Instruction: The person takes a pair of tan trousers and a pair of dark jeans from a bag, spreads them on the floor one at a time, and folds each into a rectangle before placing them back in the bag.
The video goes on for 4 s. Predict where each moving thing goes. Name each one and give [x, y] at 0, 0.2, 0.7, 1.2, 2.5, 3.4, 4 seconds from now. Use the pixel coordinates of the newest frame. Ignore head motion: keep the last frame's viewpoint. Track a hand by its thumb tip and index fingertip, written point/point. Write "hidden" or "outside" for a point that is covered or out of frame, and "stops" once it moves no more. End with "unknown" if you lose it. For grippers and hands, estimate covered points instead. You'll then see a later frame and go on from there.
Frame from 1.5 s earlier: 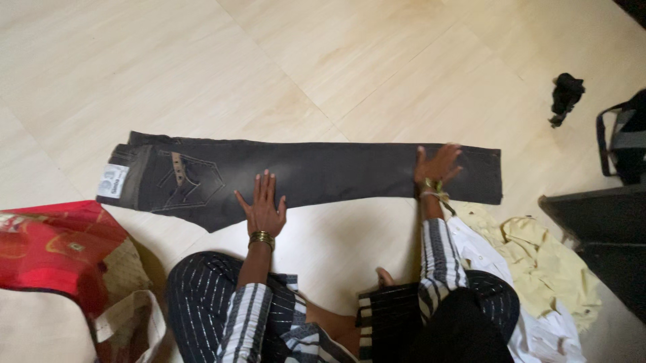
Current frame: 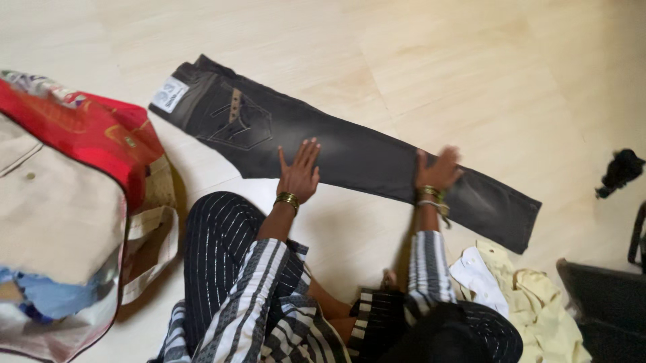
dark grey jeans: [328, 151] [328, 151] [328, 151] [328, 151] [328, 151] [328, 151] [347, 144]
left hand: [317, 169]/[318, 144] [318, 168]/[321, 144] [317, 164]/[317, 141] [293, 131]/[275, 103] [289, 146]/[276, 116] [324, 188]/[314, 152] [323, 184]/[326, 157]
right hand: [420, 150]/[451, 145] [472, 169]/[505, 179] [486, 182]/[515, 200] [372, 164]/[388, 142] [417, 165]/[445, 159] [520, 222]/[526, 218] [500, 216]/[529, 221]

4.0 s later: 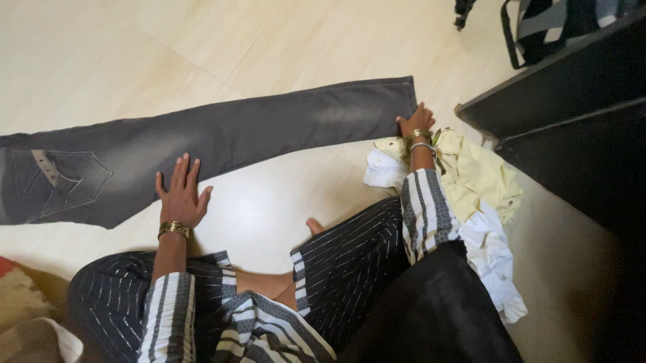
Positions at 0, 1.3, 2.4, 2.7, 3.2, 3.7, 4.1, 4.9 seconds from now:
dark grey jeans: [197, 139] [176, 149] [167, 144] [164, 157] [178, 152] [197, 151] [211, 138] [161, 150]
left hand: [210, 186]/[197, 161] [256, 149]/[248, 144] [203, 147]/[188, 151] [200, 137]/[162, 133] [281, 138]/[263, 119] [245, 151]/[205, 142] [174, 121]/[139, 89] [237, 154]/[202, 131]
right hand: [397, 115]/[422, 104] [370, 115]/[371, 111] [371, 96]/[349, 102] [328, 117]/[337, 111] [307, 137]/[317, 95] [337, 137]/[338, 97] [329, 120]/[340, 105] [274, 147]/[281, 135]

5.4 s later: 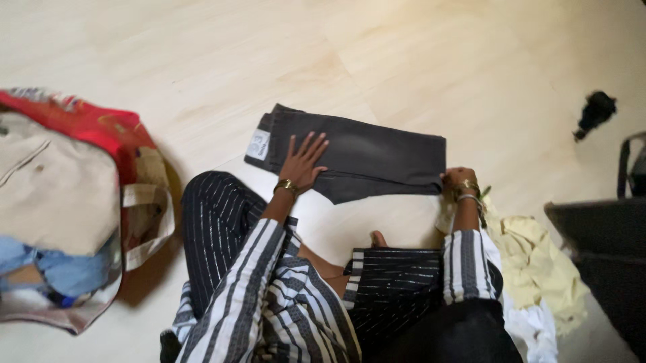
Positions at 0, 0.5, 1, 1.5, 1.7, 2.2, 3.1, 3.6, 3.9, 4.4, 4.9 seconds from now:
dark grey jeans: [348, 156] [350, 156] [313, 133] [300, 144] [297, 143] [282, 145] [338, 146] [347, 148] [342, 146] stops
left hand: [328, 168]/[327, 141] [325, 188]/[324, 157] [251, 125]/[266, 132] [275, 133]/[263, 141] [281, 141]/[266, 146] [252, 139]/[226, 138] [256, 132]/[269, 140] [343, 173]/[341, 146] stops
right hand: [443, 168]/[443, 172] [430, 162]/[442, 163] [276, 143]/[284, 142] [288, 141]/[313, 123] [285, 138]/[313, 120] [241, 180]/[270, 138] [363, 140]/[369, 136] [356, 162]/[364, 143] [331, 162]/[342, 142] [349, 120]/[363, 102] [347, 130]/[359, 111]

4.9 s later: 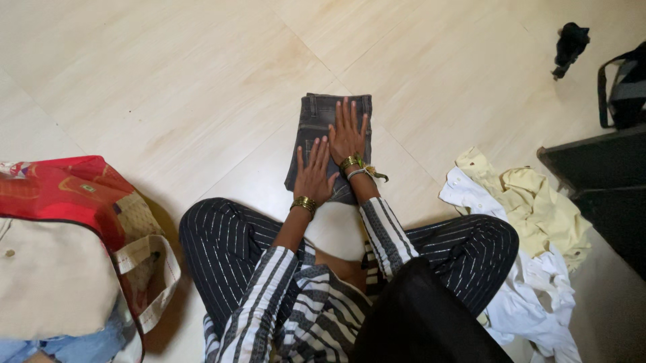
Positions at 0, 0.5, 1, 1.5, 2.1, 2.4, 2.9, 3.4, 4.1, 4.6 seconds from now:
left hand: [338, 172]/[327, 142] [331, 165]/[320, 137] [333, 138]/[316, 115] [337, 159]/[331, 134] [352, 150]/[336, 123] [355, 140]/[336, 114] [356, 119]/[336, 93] [360, 102]/[342, 78] [340, 145]/[325, 119] [305, 176]/[278, 157]
right hand: [331, 125]/[340, 102] [334, 152]/[345, 129] [334, 153]/[345, 129] [334, 155]/[344, 130] [319, 159]/[339, 131] [321, 158]/[341, 131] [332, 156]/[342, 134] [333, 155]/[344, 132] [332, 153]/[345, 129] [337, 161]/[355, 140]

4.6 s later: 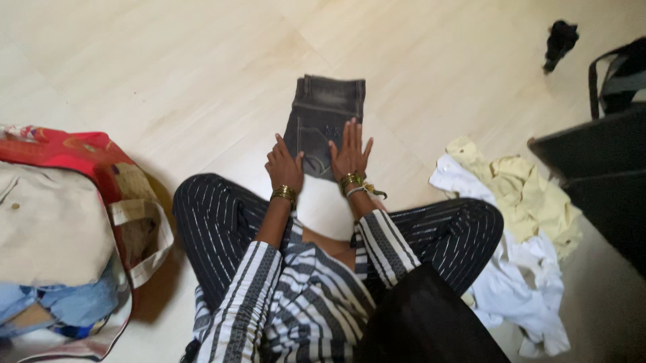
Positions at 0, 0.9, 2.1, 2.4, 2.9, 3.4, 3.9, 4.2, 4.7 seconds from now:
left hand: [301, 154]/[277, 137] [303, 164]/[289, 160] stops
right hand: [331, 141]/[348, 121] [340, 143]/[364, 128] [334, 146]/[335, 128] [334, 148]/[330, 129] [333, 149]/[329, 128] [334, 149]/[330, 132] [333, 149]/[330, 132] [333, 148]/[334, 126] [333, 148]/[339, 129]

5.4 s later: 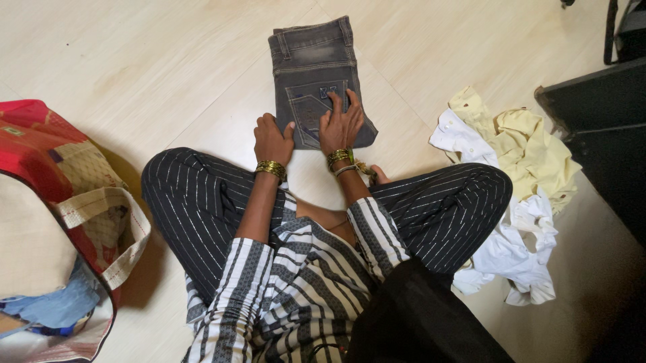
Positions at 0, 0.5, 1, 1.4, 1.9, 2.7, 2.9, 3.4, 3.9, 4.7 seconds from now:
left hand: [293, 125]/[275, 122] [294, 125]/[275, 122] [294, 125]/[275, 121] [294, 125]/[275, 122] [294, 125]/[275, 121] [293, 125]/[275, 122] [293, 125]/[275, 122] [293, 125]/[275, 122] [294, 126]/[271, 114] [296, 125]/[291, 96]
right hand: [329, 113]/[333, 93] [329, 115]/[325, 93] [330, 115]/[327, 95] [330, 114]/[328, 96] [330, 115]/[329, 99] [329, 114]/[329, 93] [329, 115]/[328, 92] [329, 113]/[329, 92] [327, 117]/[337, 91] [298, 70]/[308, 37]

